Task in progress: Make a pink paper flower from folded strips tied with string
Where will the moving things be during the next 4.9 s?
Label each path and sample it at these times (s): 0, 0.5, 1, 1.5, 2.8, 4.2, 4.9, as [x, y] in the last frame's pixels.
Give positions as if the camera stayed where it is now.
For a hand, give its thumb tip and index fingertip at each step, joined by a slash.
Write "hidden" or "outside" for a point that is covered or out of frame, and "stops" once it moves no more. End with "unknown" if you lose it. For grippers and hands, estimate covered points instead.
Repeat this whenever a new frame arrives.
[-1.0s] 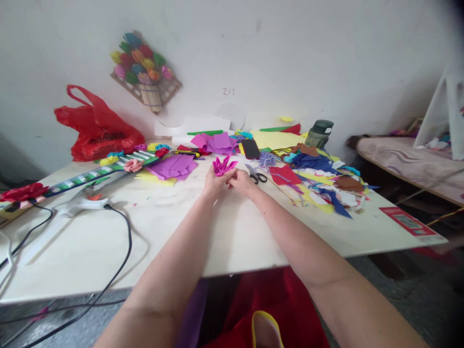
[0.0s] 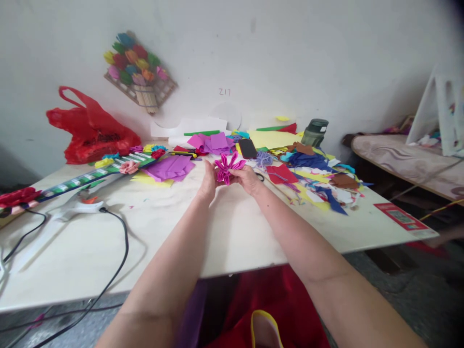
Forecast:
pink folded paper flower: [227, 170] [228, 172] [228, 178] [226, 180] [222, 174] [218, 174] [218, 174]
left hand: [208, 159]/[224, 164] [210, 161]/[222, 177] [218, 164]/[223, 175] [226, 182]/[224, 178] [228, 182]/[227, 174] [225, 174]/[223, 170] [229, 184]/[226, 166]
right hand: [228, 171]/[229, 173] [228, 173]/[230, 174] [228, 177]/[231, 179] [225, 180]/[230, 182] [226, 172]/[222, 169] [224, 180]/[223, 181] [228, 182]/[218, 177]

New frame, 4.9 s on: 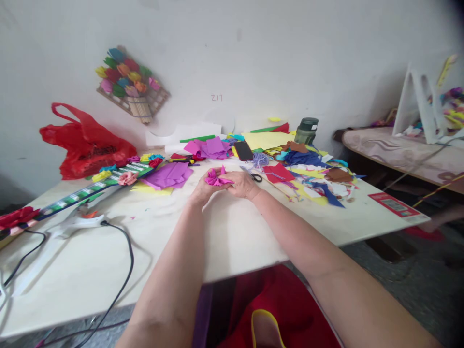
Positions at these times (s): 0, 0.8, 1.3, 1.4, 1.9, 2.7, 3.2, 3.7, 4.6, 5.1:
left hand: [229, 187]/[224, 170] [229, 187]/[222, 178] [216, 170]/[222, 175] [223, 176]/[223, 179] [223, 177]/[222, 181] [223, 178]/[219, 180] [223, 178]/[219, 180] [223, 179]/[220, 181] [227, 183]/[223, 183] [226, 182]/[223, 182]
right hand: [227, 185]/[217, 181] [225, 185]/[220, 186] [227, 179]/[235, 185] [227, 178]/[236, 184] [226, 184]/[227, 184] [232, 171]/[232, 171] [232, 172]/[233, 174] [232, 171]/[235, 176] [232, 177]/[236, 179] [230, 175]/[236, 177]

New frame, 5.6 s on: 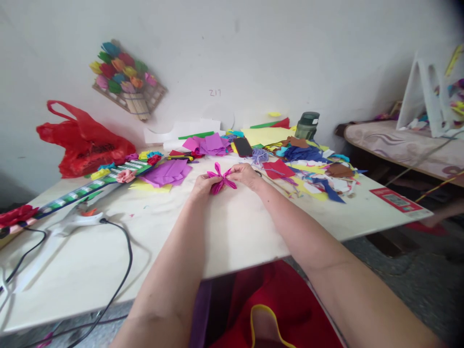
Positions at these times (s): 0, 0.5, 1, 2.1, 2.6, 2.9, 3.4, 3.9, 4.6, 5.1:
left hand: [223, 178]/[221, 180] [225, 178]/[220, 177] [220, 170]/[219, 177] [220, 176]/[217, 179] [218, 176]/[215, 179] [219, 172]/[217, 175] [222, 176]/[221, 173] [224, 178]/[223, 172] [222, 177]/[221, 176] [214, 170]/[220, 173]

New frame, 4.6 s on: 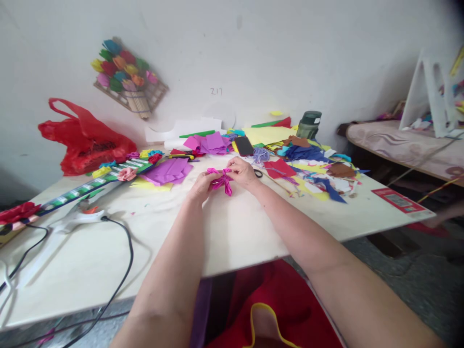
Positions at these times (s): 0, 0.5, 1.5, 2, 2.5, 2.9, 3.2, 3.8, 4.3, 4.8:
left hand: [222, 176]/[222, 175] [215, 168]/[220, 172] [228, 181]/[225, 178] [229, 184]/[227, 182] [229, 183]/[229, 181] [227, 182]/[226, 181] [228, 183]/[227, 181] [224, 183]/[222, 184] [226, 181]/[228, 174] [226, 178]/[224, 173]
right hand: [227, 172]/[226, 175] [228, 171]/[229, 175] [231, 174]/[235, 176] [233, 180]/[228, 179] [231, 178]/[232, 178] [229, 179]/[230, 178] [230, 179]/[230, 179] [227, 177]/[226, 177] [226, 175]/[226, 178] [232, 169]/[234, 173]

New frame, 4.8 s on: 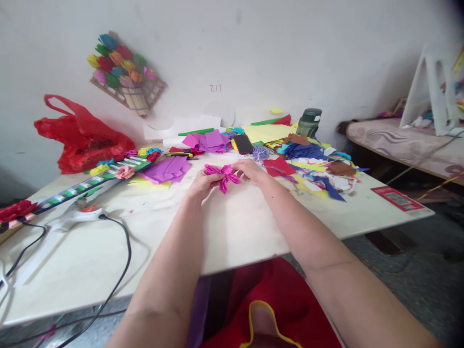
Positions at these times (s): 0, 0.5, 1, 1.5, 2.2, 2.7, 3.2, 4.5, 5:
pink folded paper flower: [224, 176] [226, 178] [226, 180] [225, 177] [223, 176] [218, 177] [218, 178] [218, 167] [223, 171]
left hand: [224, 176]/[222, 171] [227, 179]/[225, 176] [226, 179]/[225, 176] [227, 180]/[227, 175] [225, 180]/[227, 178] [223, 178]/[224, 174] [224, 178]/[222, 173] [214, 167]/[214, 165] [225, 174]/[222, 166]
right hand: [230, 167]/[232, 171] [226, 171]/[230, 173] [224, 171]/[230, 176] [228, 171]/[224, 169] [225, 174]/[224, 174] [223, 173]/[224, 174] [224, 173]/[222, 177] [230, 166]/[231, 171] [234, 167]/[237, 169]

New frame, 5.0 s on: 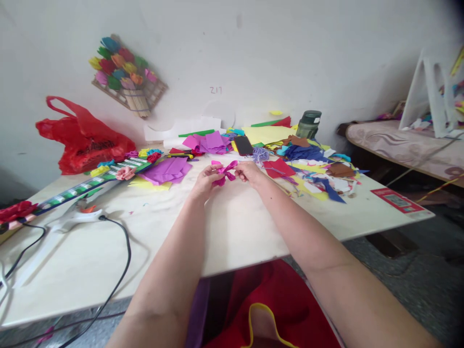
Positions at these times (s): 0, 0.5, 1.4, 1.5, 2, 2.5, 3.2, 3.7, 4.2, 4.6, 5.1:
left hand: [225, 175]/[222, 167] [232, 179]/[228, 172] [231, 179]/[226, 174] [230, 178]/[226, 173] [230, 179]/[226, 174] [229, 180]/[227, 173] [227, 176]/[226, 174] [230, 178]/[226, 175] [230, 179]/[228, 177] [228, 176]/[225, 175] [232, 180]/[228, 179]
right hand: [234, 168]/[237, 171] [234, 169]/[236, 172] [235, 166]/[235, 163] [235, 166]/[235, 164] [233, 165]/[232, 169] [234, 168]/[235, 172] [229, 170]/[235, 173] [230, 172]/[229, 173] [228, 174]/[229, 174] [226, 172]/[225, 175] [229, 176]/[226, 176]

